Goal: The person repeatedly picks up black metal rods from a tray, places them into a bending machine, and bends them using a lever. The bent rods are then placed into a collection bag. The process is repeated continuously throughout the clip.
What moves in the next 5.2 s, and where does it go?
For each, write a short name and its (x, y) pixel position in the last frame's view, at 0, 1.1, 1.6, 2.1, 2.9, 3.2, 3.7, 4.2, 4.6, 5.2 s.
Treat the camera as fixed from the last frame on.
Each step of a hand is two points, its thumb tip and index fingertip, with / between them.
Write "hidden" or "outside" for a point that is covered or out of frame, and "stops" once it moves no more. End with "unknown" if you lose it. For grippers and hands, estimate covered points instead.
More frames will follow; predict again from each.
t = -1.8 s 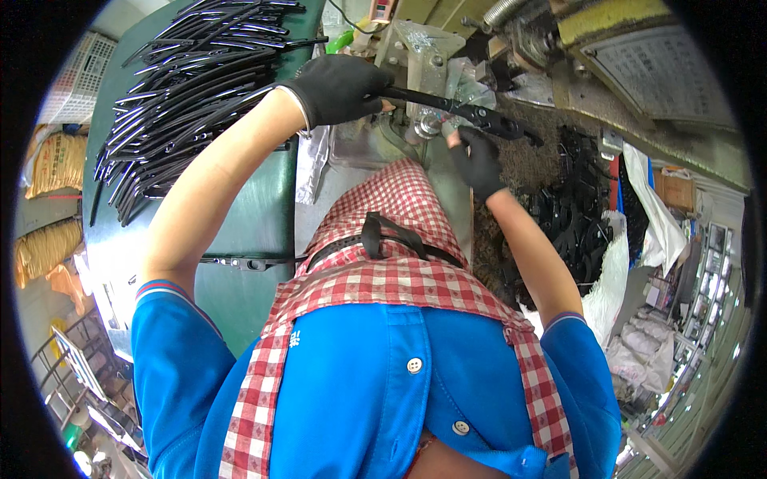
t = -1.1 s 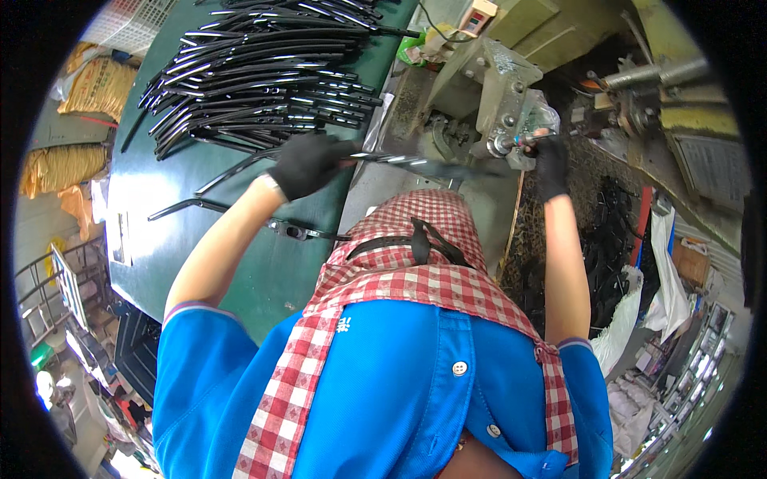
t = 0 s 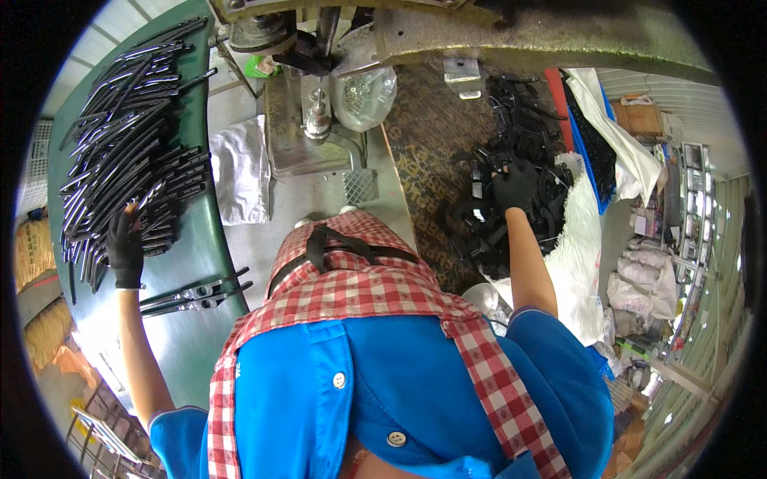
bent black metal rod: (129, 216) (193, 201) (210, 163) (220, 116) (219, 120) (220, 122) (164, 218) (128, 325) (141, 304) (141, 304)
black wiper arm head: (509, 177) (397, 144) (383, 118) (392, 82) (378, 94) (379, 97) (316, 136) (196, 287) (210, 280) (210, 280)
bent black metal rod: hidden hidden hidden hidden hidden hidden hidden hidden (136, 255) (155, 267)
left hand: (132, 221)/(132, 203) (238, 192)/(216, 183) (247, 162)/(229, 150) (251, 115)/(237, 107) (264, 120)/(258, 96) (260, 124)/(254, 102) (236, 188)/(244, 161) (158, 282)/(153, 275) (137, 261)/(131, 244) (168, 266)/(161, 253)
right hand: (498, 172)/(511, 165) (373, 174)/(380, 145) (360, 144)/(372, 115) (354, 111)/(370, 87) (343, 169)/(351, 149) (366, 115)/(368, 112) (355, 100)/(363, 92) (370, 65)/(367, 70) (320, 88)/(321, 81) (356, 95)/(361, 91)

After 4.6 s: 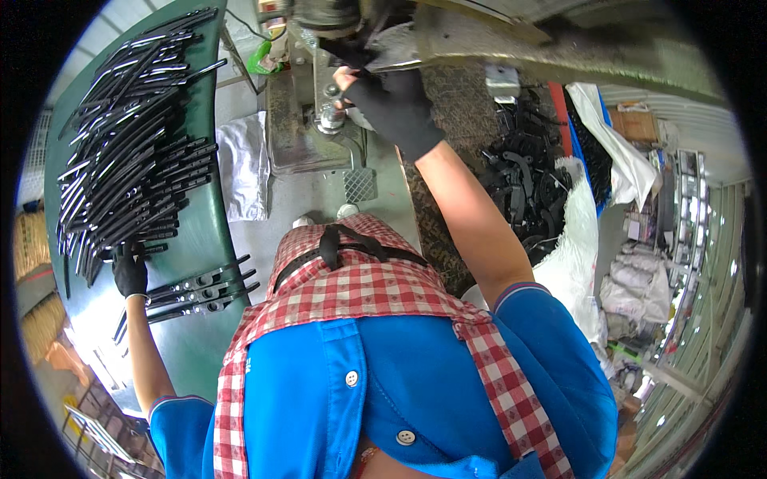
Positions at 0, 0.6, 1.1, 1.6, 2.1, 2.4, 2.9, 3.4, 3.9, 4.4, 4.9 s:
bent black metal rod: (134, 249) (153, 263) (165, 243) (178, 216) (190, 203) (209, 189) (269, 178) (269, 175) (261, 131) (259, 108) (235, 120)
black wiper arm head: hidden hidden hidden hidden (526, 159) (539, 126) (445, 116) (413, 120) (405, 93) (399, 85) (388, 100)
left hand: (136, 254)/(130, 237) (169, 261)/(162, 247) (175, 239)/(170, 224) (179, 220)/(174, 206) (189, 206)/(191, 186) (208, 193)/(210, 169) (303, 178)/(278, 175) (304, 176)/(279, 175) (297, 134)/(273, 129) (290, 112)/(273, 103) (296, 112)/(290, 84)
right hand: (339, 86)/(340, 79) (366, 95)/(370, 92) (376, 83)/(383, 84) (348, 91)/(357, 82) (520, 157)/(531, 147) (524, 120)/(523, 114) (512, 89)/(501, 94) (469, 72)/(469, 102) (451, 64)/(439, 75) (405, 70)/(411, 79) (391, 110)/(389, 106)

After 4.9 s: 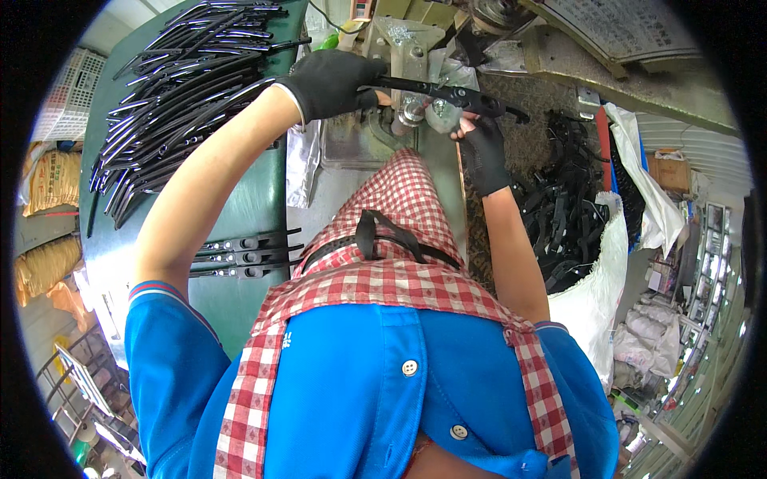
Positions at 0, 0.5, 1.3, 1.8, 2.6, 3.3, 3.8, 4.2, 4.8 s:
bent black metal rod: (342, 81) (323, 85) (176, 218) (178, 239) (212, 232) stops
black wiper arm head: (477, 102) (478, 101) (309, 188) (258, 230) stops
bent black metal rod: hidden hidden hidden hidden (207, 178) (276, 154) (338, 167) (357, 158) (363, 76)
black wiper arm head: hidden hidden hidden hidden hidden (503, 155) (473, 163) (469, 156) (478, 94)
left hand: (383, 96)/(379, 72) (359, 98)/(353, 80) (226, 209)/(233, 195) (190, 211)/(186, 189) (191, 210)/(192, 197) (309, 152)/(302, 135) (385, 165)/(364, 177) (402, 161)/(377, 169) (405, 84)/(387, 75)
right hand: (463, 117)/(460, 114) (431, 109)/(435, 107) (440, 105)/(451, 103) (455, 76)/(449, 82) (514, 175)/(513, 169) (495, 173)/(501, 148) (470, 178)/(476, 146) (468, 174)/(475, 144) (464, 112)/(475, 97)

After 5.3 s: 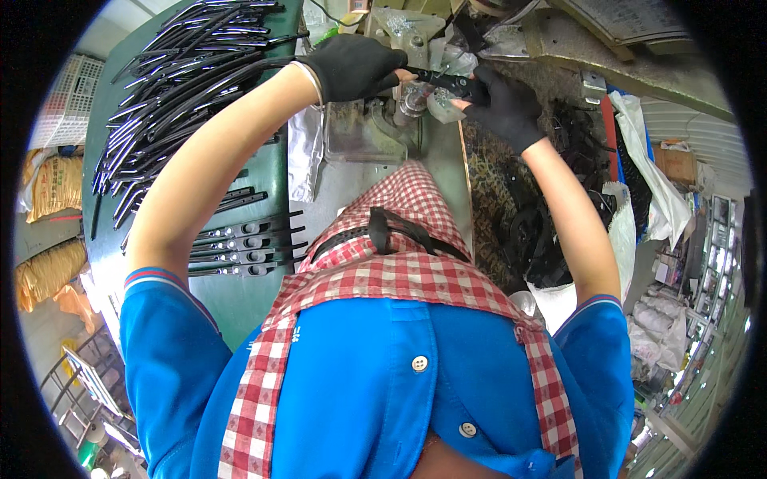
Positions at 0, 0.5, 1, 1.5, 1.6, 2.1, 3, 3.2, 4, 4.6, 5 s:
bent black metal rod: (348, 65) (336, 72) (334, 69) (150, 311) (174, 331) (254, 266) stops
black wiper arm head: (476, 91) (479, 92) (503, 71) (265, 264) (269, 301) (268, 287) stops
bent black metal rod: hidden hidden hidden hidden hidden hidden (217, 171) (302, 136) (345, 130) (336, 92) (337, 91)
black wiper arm head: hidden hidden hidden hidden hidden hidden (566, 148) (543, 136) (506, 105) (484, 70) (471, 83)
left hand: (402, 81)/(391, 68) (373, 86)/(364, 68) (388, 80)/(403, 56) (205, 284)/(207, 280) (209, 308)/(213, 306) (202, 240)/(198, 225) (231, 175)/(225, 155) (326, 143)/(318, 129) (381, 131)/(358, 132) (360, 92)/(340, 97) (360, 93)/(345, 86)
right hand: (456, 101)/(470, 79) (444, 122)/(444, 115) (437, 97)/(437, 87) (453, 80)/(452, 81) (463, 71)/(463, 72) (446, 62)/(446, 64) (566, 145)/(566, 136) (583, 122)/(574, 116) (554, 82)/(549, 99) (535, 50)/(529, 59) (509, 62)/(505, 73)

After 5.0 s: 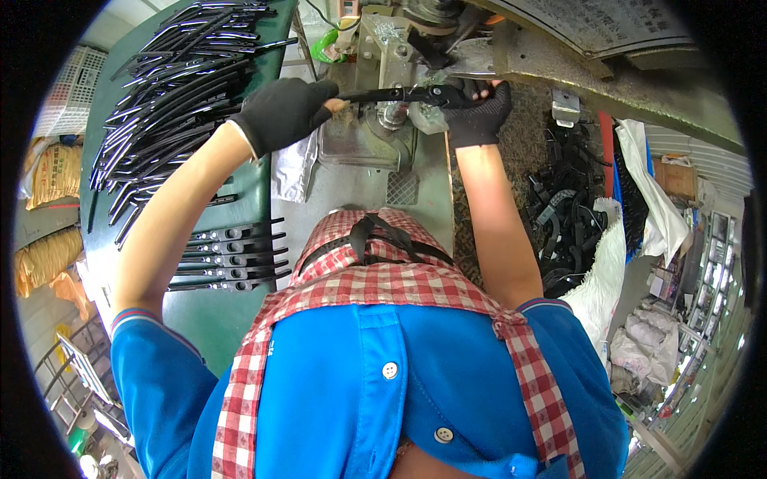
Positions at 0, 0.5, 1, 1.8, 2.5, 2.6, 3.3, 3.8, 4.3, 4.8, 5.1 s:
bent black metal rod: (318, 102) (310, 86) (304, 89) (149, 245) (155, 251) (204, 240) stops
black wiper arm head: (453, 96) (460, 103) (459, 102) (246, 212) hidden hidden hidden (244, 236) stops
bent black metal rod: hidden hidden hidden hidden (167, 210) (167, 210) (167, 208) (255, 142) (314, 156) (318, 132) (325, 120)
black wiper arm head: hidden hidden hidden hidden hidden hidden (545, 194) (540, 174) (458, 168) (452, 141) (454, 132)
left hand: (337, 106)/(326, 98) (344, 95)/(347, 72) (348, 103)/(341, 80) (192, 226)/(196, 212) (190, 224)/(181, 212) (185, 218)/(176, 200) (165, 206)/(168, 190) (280, 148)/(281, 128) (342, 166)/(321, 152) (346, 148)/(327, 133) (353, 136)/(333, 122)
right hand: (499, 73)/(493, 85) (492, 128)/(468, 109) (447, 97)/(437, 97) (430, 99)/(442, 97) (453, 77)/(450, 81) (445, 76)/(444, 76) (536, 205)/(533, 187) (528, 185)/(541, 164) (449, 184)/(456, 153) (440, 159)/(456, 135) (436, 153)/(450, 128)

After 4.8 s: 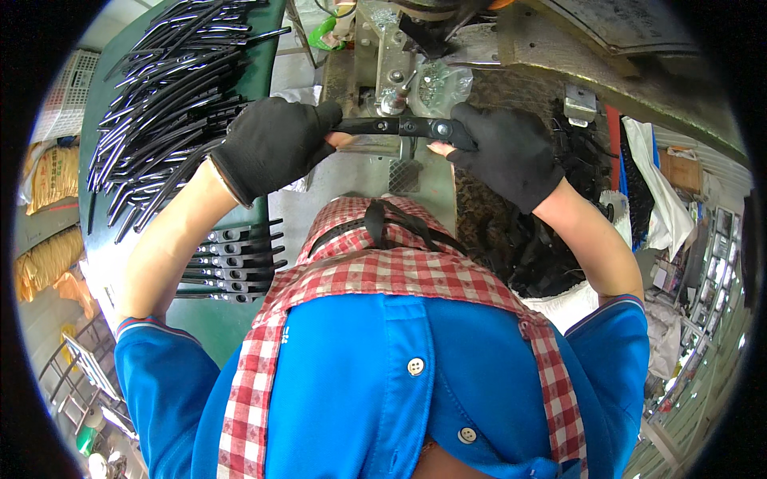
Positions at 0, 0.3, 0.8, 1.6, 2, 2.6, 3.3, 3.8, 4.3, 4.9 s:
bent black metal rod: (312, 126) (319, 110) (322, 58) (291, 73) (287, 70) (146, 238) stops
black wiper arm head: (455, 133) (458, 123) (468, 84) (466, 103) (473, 90) (240, 216) stops
bent black metal rod: hidden hidden hidden hidden hidden (172, 207) (172, 204) (167, 197) (237, 151) (294, 141)
black wiper arm head: hidden hidden hidden hidden hidden hidden hidden hidden (574, 179) (468, 150)
left hand: (343, 142)/(323, 126) (350, 129)/(329, 114) (365, 76)/(350, 60) (347, 83)/(341, 64) (364, 81)/(372, 59) (199, 222)/(203, 206) (190, 212)/(184, 198) (173, 207)/(169, 196) (256, 152)/(257, 134) (321, 151)/(299, 141)
right hand: (442, 152)/(460, 127) (439, 147)/(453, 120) (439, 100)/(459, 89) (410, 159)/(415, 153) (431, 93)/(435, 83) (434, 89)/(437, 86) (434, 71)/(425, 75) (508, 169)/(519, 170) (582, 165)/(574, 161) (454, 171)/(454, 138)

